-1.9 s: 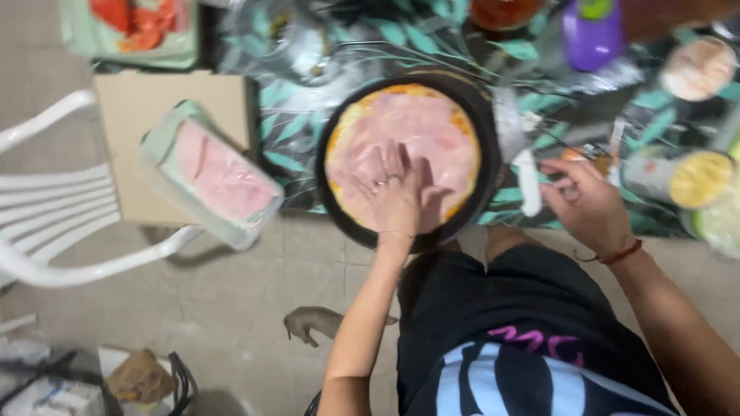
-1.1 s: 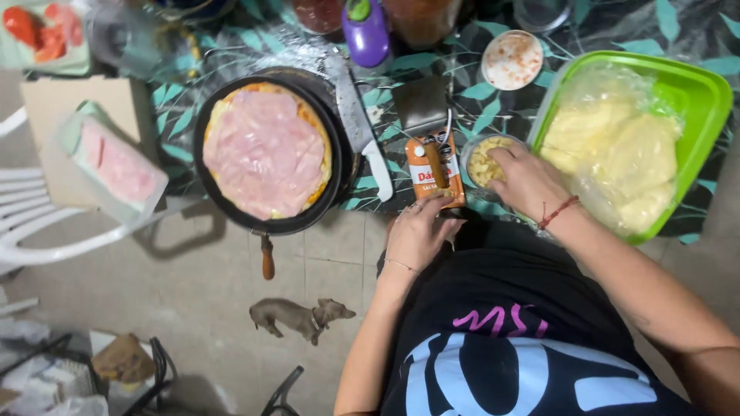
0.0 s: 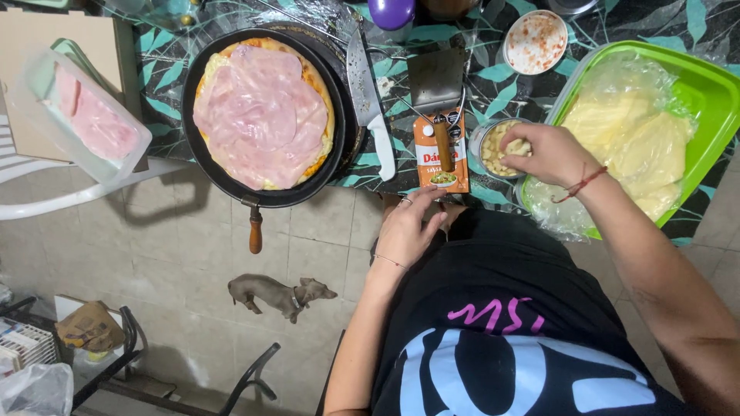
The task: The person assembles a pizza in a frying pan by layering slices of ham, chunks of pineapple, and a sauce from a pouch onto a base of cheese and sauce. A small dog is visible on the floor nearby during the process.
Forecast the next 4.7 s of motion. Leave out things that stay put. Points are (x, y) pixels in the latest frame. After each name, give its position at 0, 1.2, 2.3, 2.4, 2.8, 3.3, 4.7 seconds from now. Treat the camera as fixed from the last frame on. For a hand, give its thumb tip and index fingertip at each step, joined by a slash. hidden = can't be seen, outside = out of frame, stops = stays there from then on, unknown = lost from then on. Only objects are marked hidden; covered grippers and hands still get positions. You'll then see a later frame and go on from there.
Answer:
handful of pineapple chunks: (517, 148) (308, 155) (278, 132) stops
handful of pineapple chunks: hidden hidden hidden hidden (500, 157) (505, 153) (315, 126)
left hand: (443, 215)/(445, 193) (341, 220)/(335, 199) (316, 151)/(314, 134) (377, 168)/(381, 155) (483, 197)/(488, 177) (495, 185)/(489, 148) (319, 189)/(316, 168)
right hand: (499, 164)/(500, 145) (310, 167)/(303, 155) (511, 127)/(511, 117) (519, 158)/(518, 158) (503, 173)/(494, 138) (506, 162)/(498, 144) (324, 138)/(314, 123)

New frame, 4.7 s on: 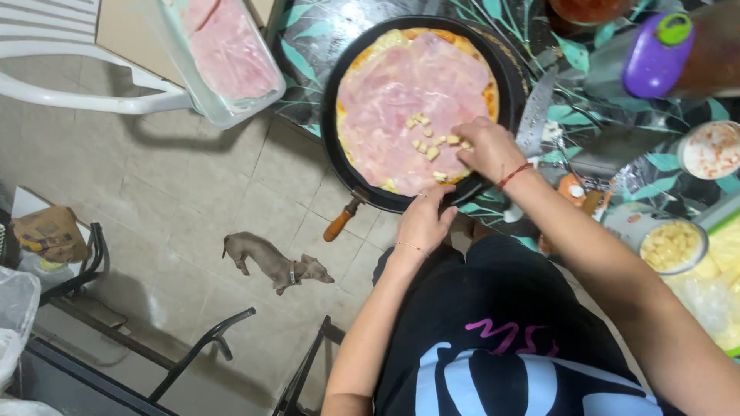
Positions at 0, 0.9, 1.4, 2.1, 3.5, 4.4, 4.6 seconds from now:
handful of pineapple chunks: (459, 142) (445, 101) (455, 110) (455, 110) (455, 110) hidden hidden
handful of pineapple chunks: hidden hidden hidden (632, 243) (674, 252) (437, 72) (434, 62)
left hand: (453, 212)/(453, 188) (456, 136)/(460, 115) (468, 174)/(465, 161) (631, 291)/(615, 246) (551, 266)/(542, 228) (442, 160)/(441, 135) (471, 136)/(452, 78)
right hand: (457, 155)/(451, 136) (452, 106)/(448, 94) (500, 114)/(492, 103) (633, 258)/(623, 227) (651, 257)/(651, 245) (460, 81)/(427, 59) (457, 55)/(450, 55)

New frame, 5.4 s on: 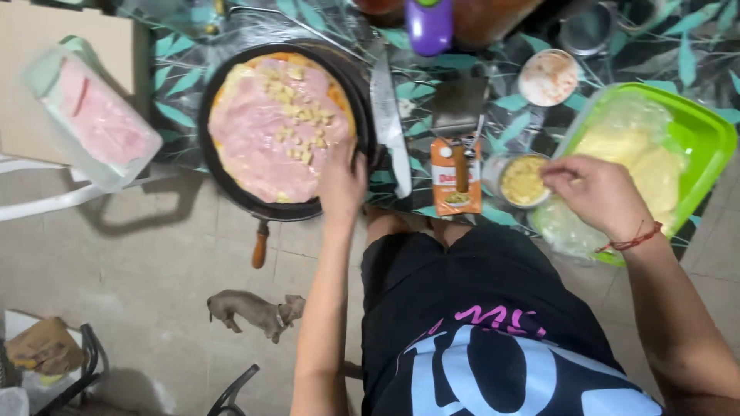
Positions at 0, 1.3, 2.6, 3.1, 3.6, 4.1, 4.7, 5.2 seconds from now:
handful of pineapple chunks: hidden (514, 172) (394, 172) (290, 180) (271, 156) stops
left hand: (358, 155)/(352, 136) (515, 225)/(494, 183) (361, 238)/(360, 211) (301, 221)/(293, 201) (276, 178)/(272, 166) (329, 181)/(317, 152) (514, 238)/(500, 198) (514, 236)/(501, 196)
right hand: (547, 179)/(540, 172) (504, 196)/(501, 168) (395, 179)/(386, 168) (295, 168)/(286, 163) (335, 185)/(333, 164) (428, 162)/(426, 149) (521, 189)/(506, 169) (511, 211)/(497, 172)

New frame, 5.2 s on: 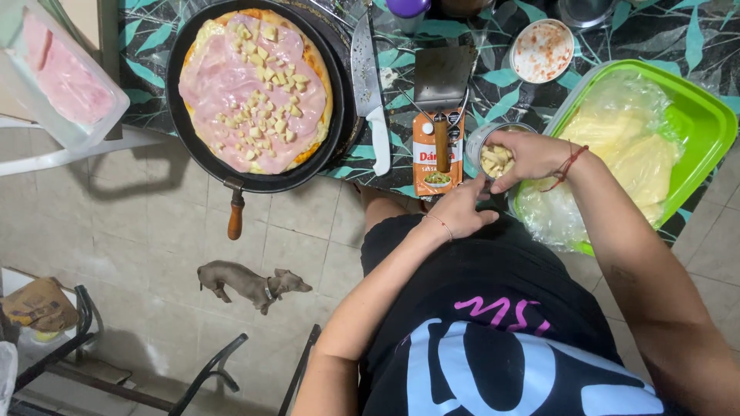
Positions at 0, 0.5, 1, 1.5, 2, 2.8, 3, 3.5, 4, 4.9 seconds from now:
handful of pineapple chunks: (497, 161) (502, 154) (532, 152) (542, 148) (505, 141) (233, 85) (239, 65) (249, 74) (225, 77) (225, 77)
left hand: (494, 220)/(486, 177) (487, 201)/(482, 182) (480, 198)/(480, 180) (475, 200)/(476, 183) (443, 204)/(443, 183) (250, 166)/(254, 153) (224, 109)/(199, 83) (231, 83)/(226, 66) (277, 106)/(263, 65) (459, 203)/(464, 173)
right hand: (494, 193)/(484, 152) (498, 170)/(490, 146) (522, 164)/(517, 146) (528, 162)/(526, 141) (494, 158)/(494, 141) (246, 84)/(229, 72) (261, 71)/(245, 64) (269, 67)/(263, 58) (519, 165)/(513, 164) (484, 195)/(480, 164)

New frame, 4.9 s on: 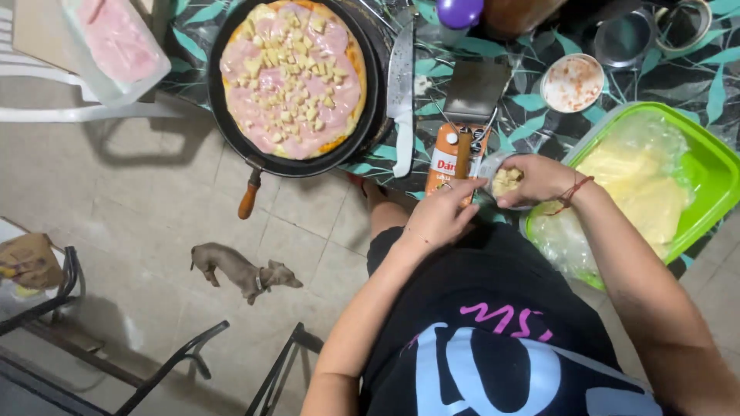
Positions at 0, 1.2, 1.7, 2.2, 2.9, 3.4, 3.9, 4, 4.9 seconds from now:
handful of pineapple chunks: (506, 181) (502, 171) (333, 93) (259, 119) (229, 64) (239, 61) (239, 71) stops
left hand: (476, 210)/(485, 182) (396, 199)/(404, 171) (316, 178)/(321, 155) (294, 163)/(299, 144) (233, 82)/(233, 69) (269, 104)/(266, 76) (324, 124)/(320, 106) (343, 157)/(351, 134) (427, 214)/(434, 190)
right hand: (498, 209)/(497, 180) (496, 186)/(498, 177) (342, 109)/(339, 91) (274, 124)/(268, 120) (250, 52)/(240, 48) (328, 59)/(326, 50) (530, 199)/(521, 173) (521, 191)/(515, 180) (495, 208)/(497, 179)

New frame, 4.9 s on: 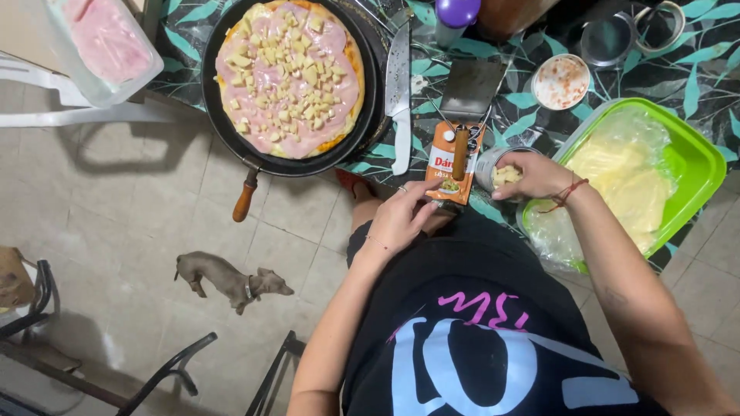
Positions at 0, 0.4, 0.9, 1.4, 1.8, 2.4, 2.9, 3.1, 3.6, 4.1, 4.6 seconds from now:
handful of pineapple chunks: (506, 176) (521, 178) (529, 179) (475, 148) (289, 103) (282, 86) (300, 91) (292, 93) (320, 85) (300, 92) (300, 92)
left hand: (434, 207)/(440, 183) (432, 207)/(438, 186) (408, 205)/(414, 181) (261, 153)/(252, 141) (257, 132)/(249, 115) (251, 96)/(251, 77) (278, 103)/(278, 89) (259, 103)/(254, 95) (296, 96)/(297, 81) (323, 111)/(325, 90) (340, 177)/(342, 163)
right hand: (497, 202)/(497, 174) (508, 190)/(504, 170) (518, 188)/(515, 174) (455, 159)/(458, 142) (273, 122)/(265, 100) (285, 77)/(265, 69) (305, 82)/(298, 79) (300, 86)/(298, 77) (338, 93)/(338, 67) (322, 39)/(323, 39) (539, 188)/(533, 183)

